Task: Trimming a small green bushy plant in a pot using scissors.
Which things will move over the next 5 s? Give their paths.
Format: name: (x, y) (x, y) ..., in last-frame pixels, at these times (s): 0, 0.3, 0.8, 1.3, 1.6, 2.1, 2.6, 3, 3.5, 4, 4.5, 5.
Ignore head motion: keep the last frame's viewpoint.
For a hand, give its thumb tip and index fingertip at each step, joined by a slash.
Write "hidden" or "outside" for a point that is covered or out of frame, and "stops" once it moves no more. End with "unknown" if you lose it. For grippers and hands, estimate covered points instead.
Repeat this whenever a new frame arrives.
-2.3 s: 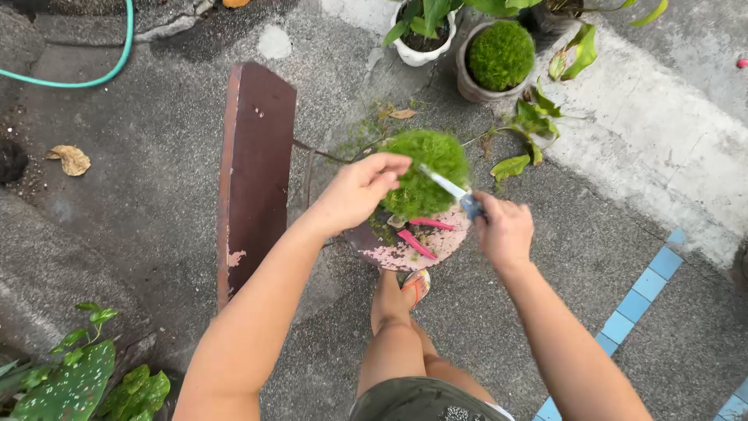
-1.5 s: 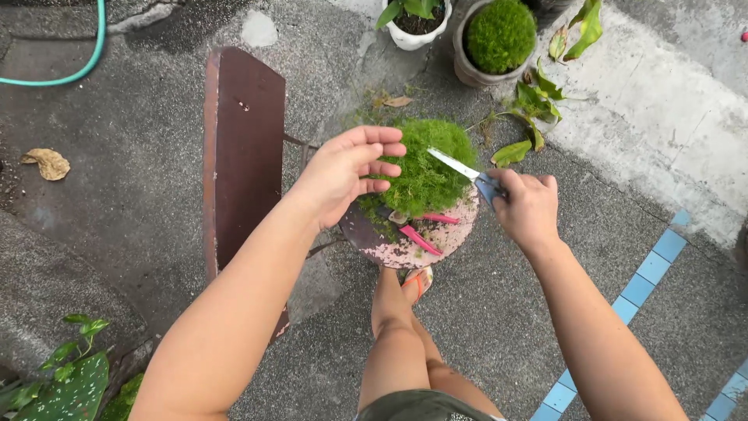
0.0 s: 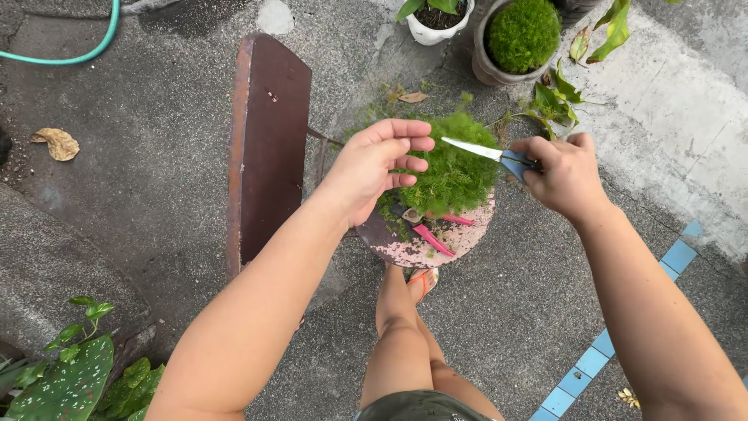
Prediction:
blue-handled scissors: (500, 156) (481, 153) (471, 148) (521, 164) (530, 175) (533, 182) (513, 187) (493, 189) (484, 183) (525, 142) (472, 221) (495, 205)
right hand: (516, 171)/(514, 151) (499, 180)/(495, 140) (493, 170)/(486, 134) (531, 195)/(544, 157) (535, 206)/(549, 167) (548, 210)/(552, 168) (529, 199)/(525, 179) (508, 209)/(510, 178) (502, 206)/(501, 171) (511, 184)/(529, 153) (488, 251)/(486, 214) (516, 225)/(512, 187)

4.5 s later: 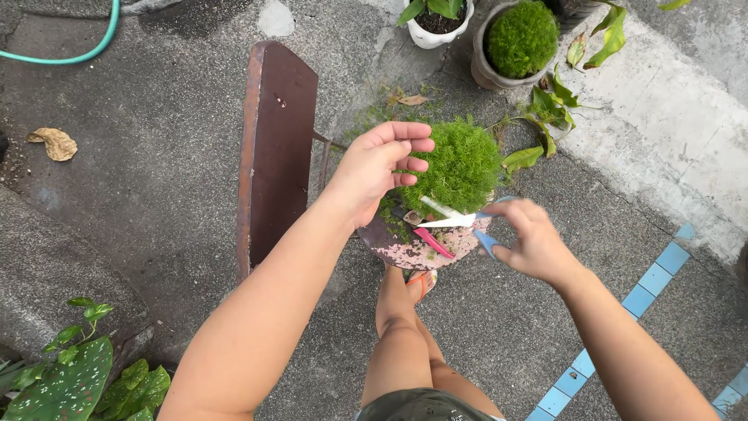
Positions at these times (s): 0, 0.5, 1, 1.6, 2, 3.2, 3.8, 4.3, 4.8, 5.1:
blue-handled scissors: (472, 221) (496, 206) (497, 215) (496, 214) (501, 209) (452, 194) (519, 205) (495, 211) (482, 219) (502, 216)
left hand: (409, 144)/(425, 133) (407, 145)/(424, 134) (408, 146)/(425, 134) (405, 147)/(422, 136) (407, 147)/(424, 135) (407, 147)/(425, 137) (409, 150)/(425, 139) (405, 152)/(422, 141) (398, 155)/(414, 142) (397, 155)/(414, 142)
right hand: (488, 251)/(486, 214) (515, 225)/(513, 187) (509, 244)/(515, 198) (500, 233)/(510, 204) (519, 220)/(516, 195) (473, 211)/(467, 188) (510, 238)/(545, 216) (499, 236)/(517, 220) (466, 238)/(490, 235) (484, 232)/(511, 228)

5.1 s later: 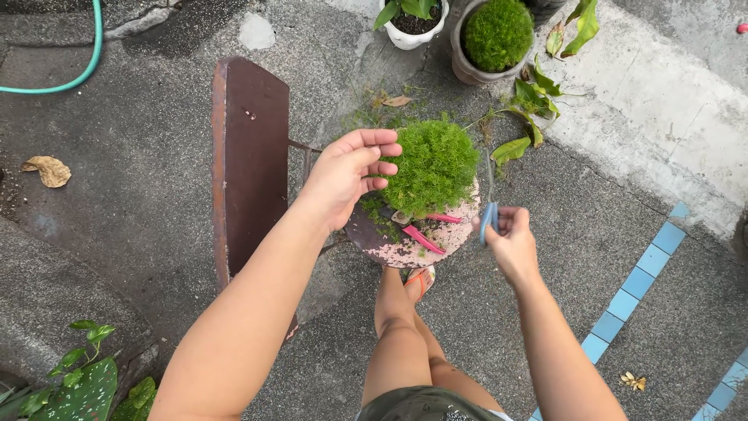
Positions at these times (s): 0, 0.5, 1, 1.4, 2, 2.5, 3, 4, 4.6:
blue-handled scissors: (490, 205) (509, 196) (511, 197) (506, 191) (475, 205) (462, 224) (459, 241) (445, 224) (449, 226)
left hand: (377, 152)/(392, 138) (382, 148)/(396, 135) (384, 145)/(399, 133) (385, 145)/(400, 133) (383, 142)/(398, 130) (384, 142)/(399, 129) (388, 139)/(403, 126) (386, 134)/(404, 120) (385, 133)/(402, 117)
right hand: (473, 222)/(500, 215) (506, 220)/(518, 201) (537, 207)/(524, 197) (531, 196)/(518, 188) (498, 213)/(487, 209) (486, 231)/(472, 235) (476, 258)/(463, 247) (450, 242)/(453, 228) (451, 247)/(455, 229)

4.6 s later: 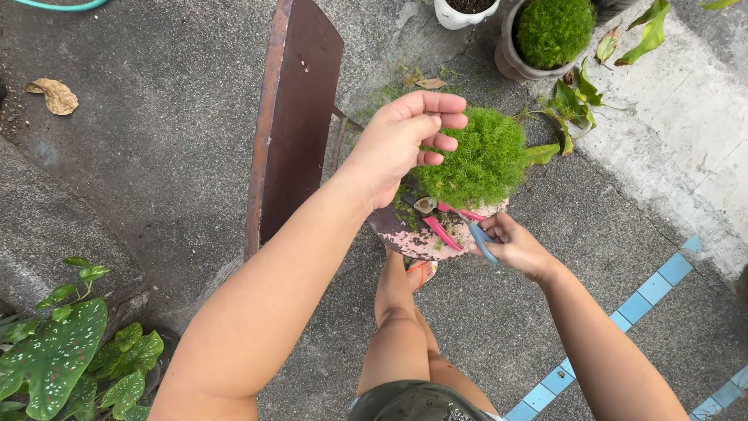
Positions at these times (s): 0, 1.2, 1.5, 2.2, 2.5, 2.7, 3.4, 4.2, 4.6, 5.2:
blue-handled scissors: (472, 227) (503, 223) (499, 270) (451, 223) (457, 231) (467, 228) (473, 227) (489, 224) (487, 225) (502, 215)
left hand: (438, 121)/(461, 106) (423, 120)/(443, 107) (415, 119)/(432, 106) (407, 147)/(421, 139) (405, 144)/(418, 135) (406, 144)/(419, 135) (396, 150)/(408, 142) (395, 195)/(405, 192) (400, 203)/(409, 201) (428, 185)/(437, 183)
right hand: (471, 249)/(478, 230) (520, 243)/(525, 224) (495, 286)/(494, 271) (454, 230)/(434, 231) (446, 237)/(445, 235) (470, 236)/(454, 236) (466, 240)/(464, 233) (486, 241)/(481, 231) (484, 238)/(480, 231) (498, 230)/(497, 220)

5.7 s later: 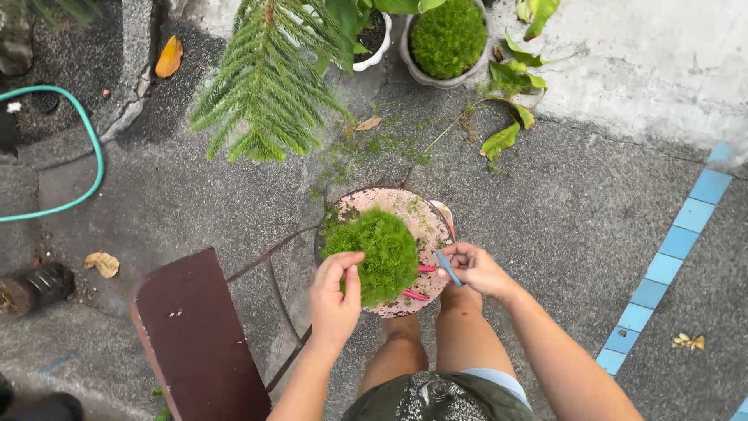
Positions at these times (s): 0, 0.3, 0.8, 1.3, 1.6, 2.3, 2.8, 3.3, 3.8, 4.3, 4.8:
blue-handled scissors: (439, 255) (428, 250) (434, 245) (436, 238) (442, 230) (434, 224) (441, 218) (445, 230) (446, 238) (433, 225) (431, 219)
left hand: (353, 268)/(358, 258) (364, 266)/(364, 252) (367, 272)/(365, 259) (372, 278)/(370, 263) stops
right hand: (438, 274)/(438, 258) (434, 273)/(430, 255) (442, 271)/(437, 248) (445, 262)/(440, 242) (452, 253)/(447, 231) (447, 248)/(438, 227) (451, 236)/(445, 219) (458, 248)/(448, 233) (458, 258)/(447, 242) (447, 239)/(432, 227) (448, 236)/(430, 219)

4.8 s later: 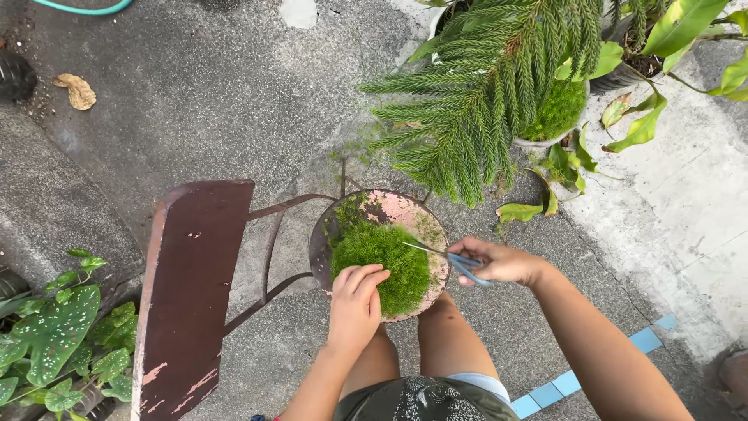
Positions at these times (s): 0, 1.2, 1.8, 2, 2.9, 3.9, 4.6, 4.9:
blue-handled scissors: (448, 256) (454, 244) (453, 241) (450, 243) (439, 233) (438, 224) (460, 243) (464, 233)
right hand: (456, 281)/(445, 254) (464, 266)/(453, 243) (466, 267)/(453, 245) (466, 263)/(452, 246) (449, 252)/(444, 238) (453, 238)/(451, 226) (475, 263)/(468, 249) (474, 253)/(470, 239)

